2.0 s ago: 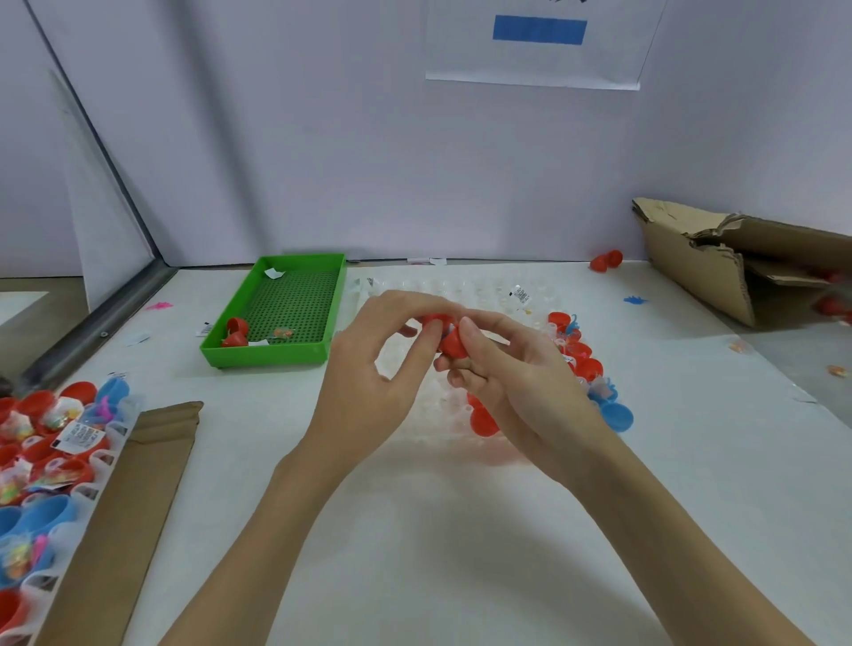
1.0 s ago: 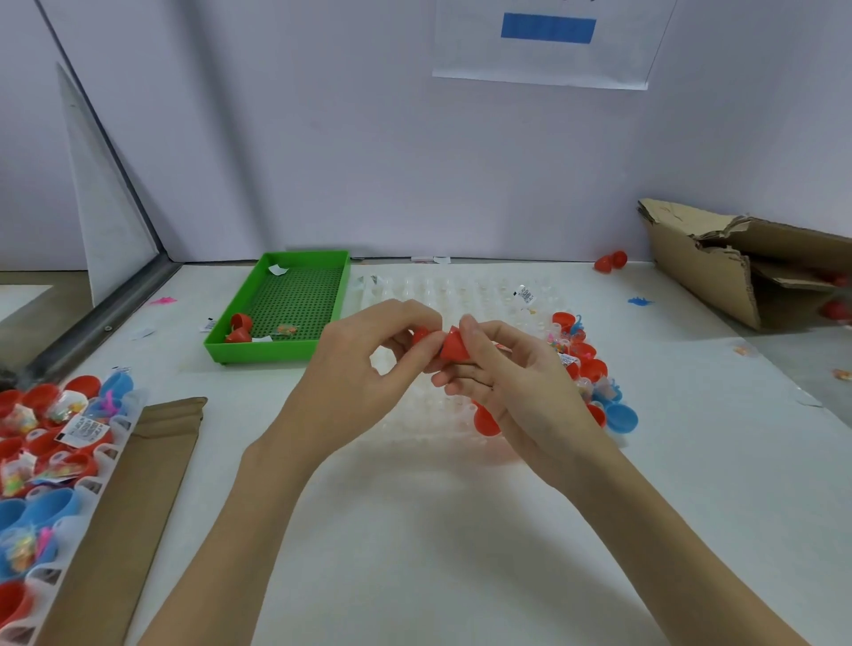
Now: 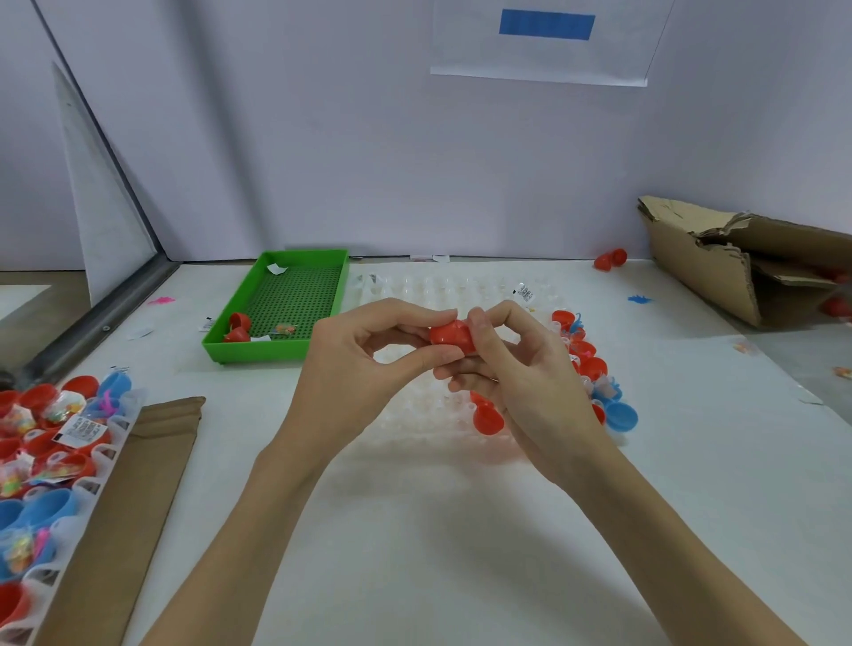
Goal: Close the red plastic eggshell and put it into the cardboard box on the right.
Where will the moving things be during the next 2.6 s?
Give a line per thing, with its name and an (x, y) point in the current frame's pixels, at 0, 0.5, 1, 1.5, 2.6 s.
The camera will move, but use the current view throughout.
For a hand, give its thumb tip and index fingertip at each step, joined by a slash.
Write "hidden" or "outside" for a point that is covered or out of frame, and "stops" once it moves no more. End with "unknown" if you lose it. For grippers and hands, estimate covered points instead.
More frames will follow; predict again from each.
left hand: (453, 351)/(450, 312) (473, 353)/(463, 291) (462, 354)/(463, 302) (466, 355)/(476, 300) (474, 343)/(470, 303)
right hand: (477, 310)/(461, 335) (472, 309)/(436, 323) (468, 318)/(430, 331) (469, 320)/(434, 315) (478, 302)/(423, 319)

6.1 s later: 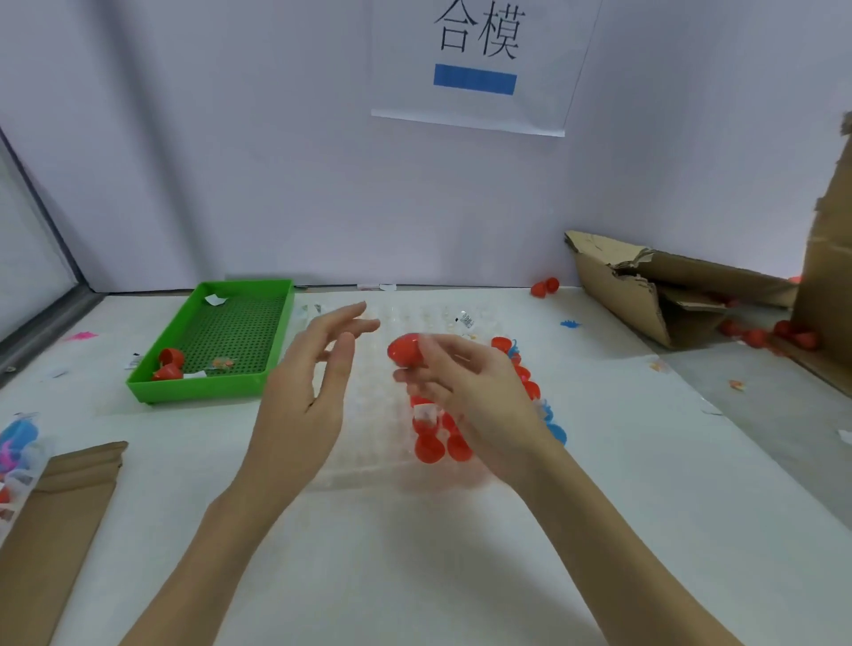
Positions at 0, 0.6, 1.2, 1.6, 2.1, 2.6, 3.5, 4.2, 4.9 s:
red plastic eggshell: hidden (417, 388) (417, 385) (417, 385) (401, 365) (387, 360) (379, 366) (370, 356) (372, 360)
left hand: (348, 334)/(368, 308) (348, 342)/(356, 353) (445, 455)/(400, 446) (434, 418)/(395, 440) (412, 386)/(384, 350) (389, 368)/(391, 343) (381, 370)/(393, 359) (376, 354)/(380, 337) (366, 351)/(368, 349)
right hand: (421, 341)/(404, 345) (470, 325)/(453, 328) (421, 358)/(415, 365) (421, 361)/(417, 363) (411, 331)/(410, 339) (424, 330)/(404, 334) (403, 342)/(398, 345) (394, 346)/(392, 341) (392, 345)/(391, 335)

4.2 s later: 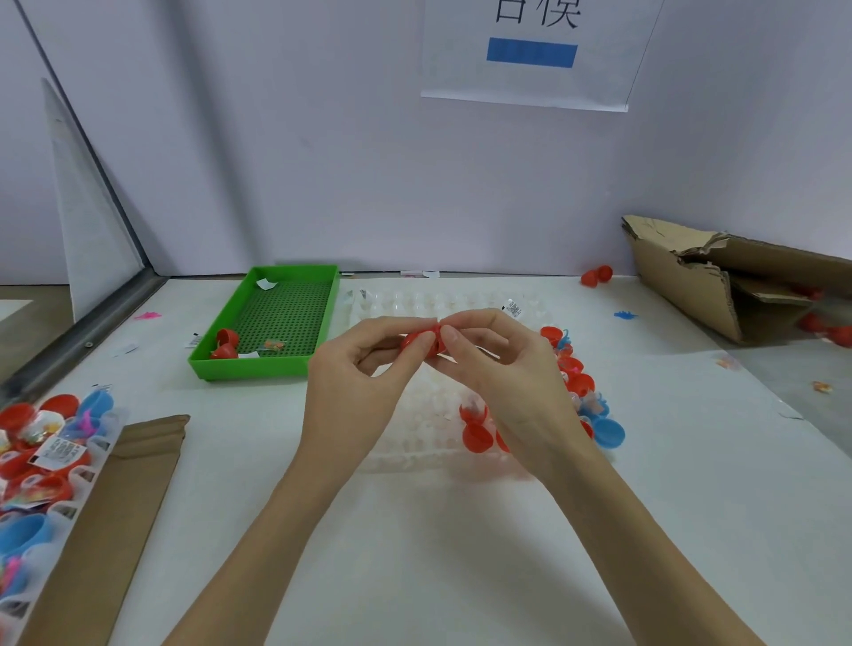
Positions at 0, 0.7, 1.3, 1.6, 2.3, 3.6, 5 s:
red plastic eggshell: (427, 341) (429, 345) (414, 358) (417, 364) (416, 355) (423, 338) (420, 339)
left hand: (426, 340)/(432, 323) (416, 337)/(419, 334) (414, 338)/(409, 341) (415, 352)/(415, 358) (408, 333)/(415, 339) (439, 358)/(443, 317) (434, 353)/(427, 308)
right hand: (445, 333)/(442, 327) (443, 331)/(442, 322) (437, 334)/(432, 328) (431, 342)/(431, 336) (434, 341)/(436, 332) (434, 328)/(398, 331) (441, 329)/(406, 341)

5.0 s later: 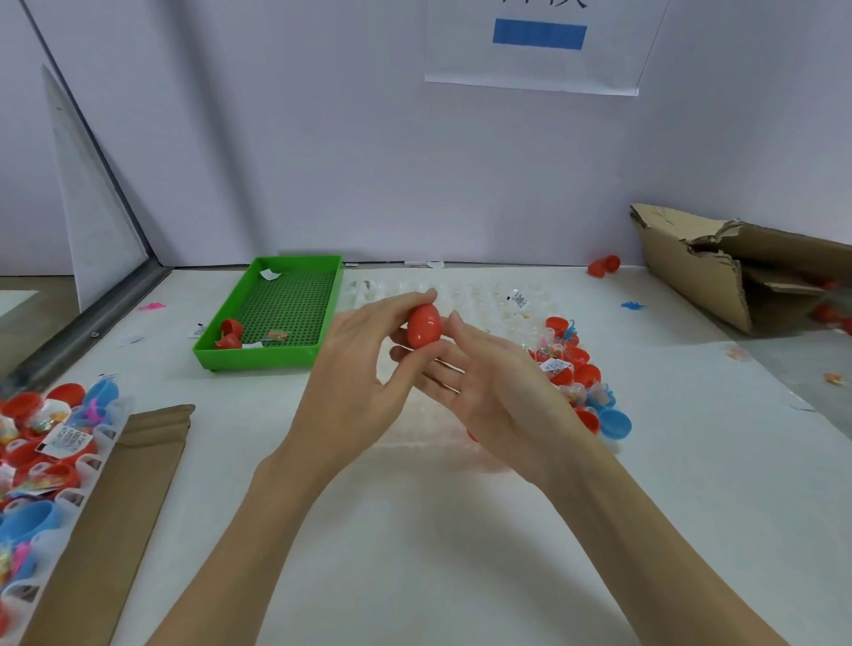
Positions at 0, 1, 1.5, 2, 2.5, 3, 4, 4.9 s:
red plastic eggshell: (423, 326) (421, 335) (424, 339) (428, 336) (433, 334) (448, 318) hidden hidden
red plastic eggshell: (476, 423) (476, 423) (476, 423) (476, 423) (476, 423) (476, 423) (486, 416) (469, 364)
left hand: (438, 342)/(431, 297) (443, 350)/(435, 314) (443, 354)/(438, 313) (440, 348)/(437, 299) (424, 339)/(438, 296) (399, 307)/(376, 257) (504, 442)/(475, 426) (467, 388)/(458, 380)
right hand: (446, 317)/(410, 331) (437, 334)/(399, 332) (437, 339)/(400, 331) (440, 331)/(405, 331) (446, 327)/(419, 327) (463, 306)/(441, 332) (505, 336)/(491, 334) (488, 334)/(470, 336)

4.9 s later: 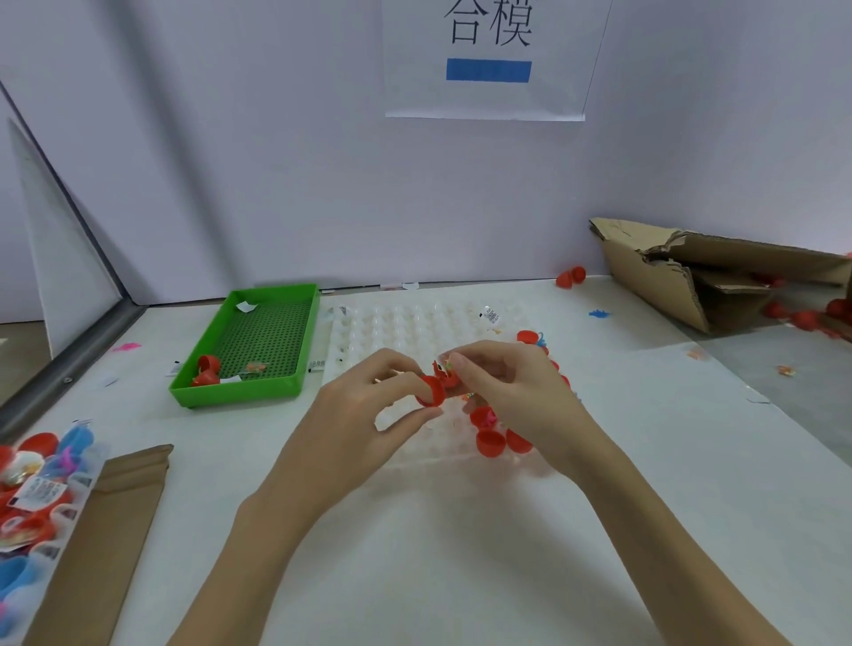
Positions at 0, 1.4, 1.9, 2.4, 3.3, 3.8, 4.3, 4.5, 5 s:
red plastic eggshell: (438, 385) (423, 361) (412, 367) (405, 363) (418, 347) (416, 354) stops
left hand: (438, 407)/(431, 401) (416, 370)/(424, 358) (405, 370)/(395, 352) (394, 358)/(392, 347) (418, 362)/(407, 331) (425, 368)/(402, 343) (424, 364)/(398, 343) (424, 366)/(402, 336) (421, 367)/(412, 331)
right hand: (456, 354)/(440, 357) (437, 352)/(430, 329) (422, 376)/(418, 349) (411, 370)/(412, 342) (436, 344)/(428, 322) (432, 343)/(415, 322) (432, 342)/(418, 321) stops

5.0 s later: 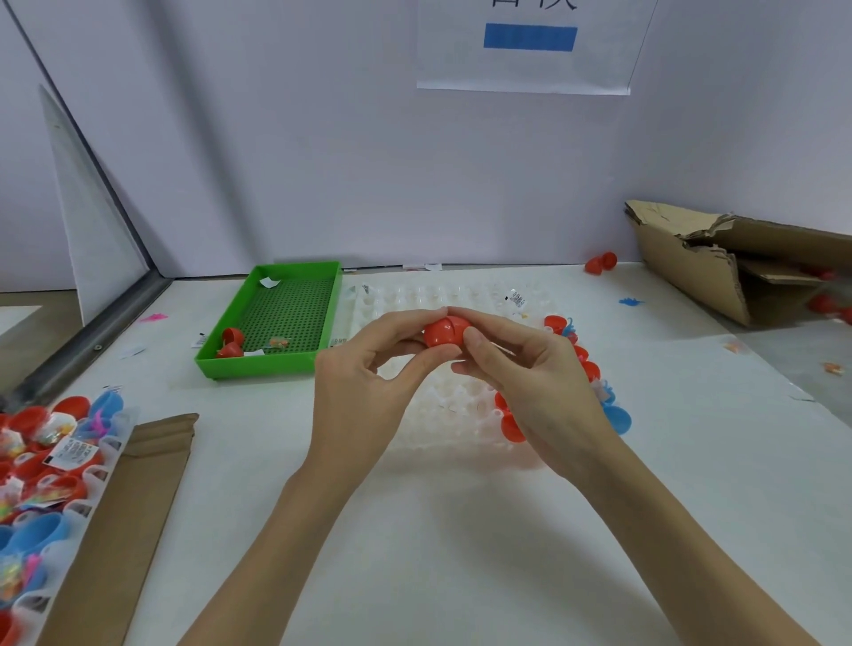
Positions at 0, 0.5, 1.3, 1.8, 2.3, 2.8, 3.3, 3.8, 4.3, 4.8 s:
red plastic eggshell: (447, 333) (443, 333) (458, 351) (459, 345) (461, 349) (463, 352) (471, 358) (450, 327) stops
left hand: (451, 346)/(442, 308) (452, 341)/(440, 307) (445, 361)/(448, 331) (446, 360)/(444, 332) (440, 366)/(447, 330) (443, 367)/(452, 336) (441, 371)/(459, 341) (445, 346)/(437, 304) (435, 342)/(437, 306) (449, 347)/(438, 295)
right hand: (466, 324)/(453, 300) (465, 336)/(452, 307) (450, 357)/(432, 353) (440, 353)/(443, 312) (444, 356)/(438, 329) (444, 355)/(435, 348) (457, 361)/(440, 366) (468, 325)/(462, 299) (465, 334)/(462, 298) (462, 335)/(459, 304)

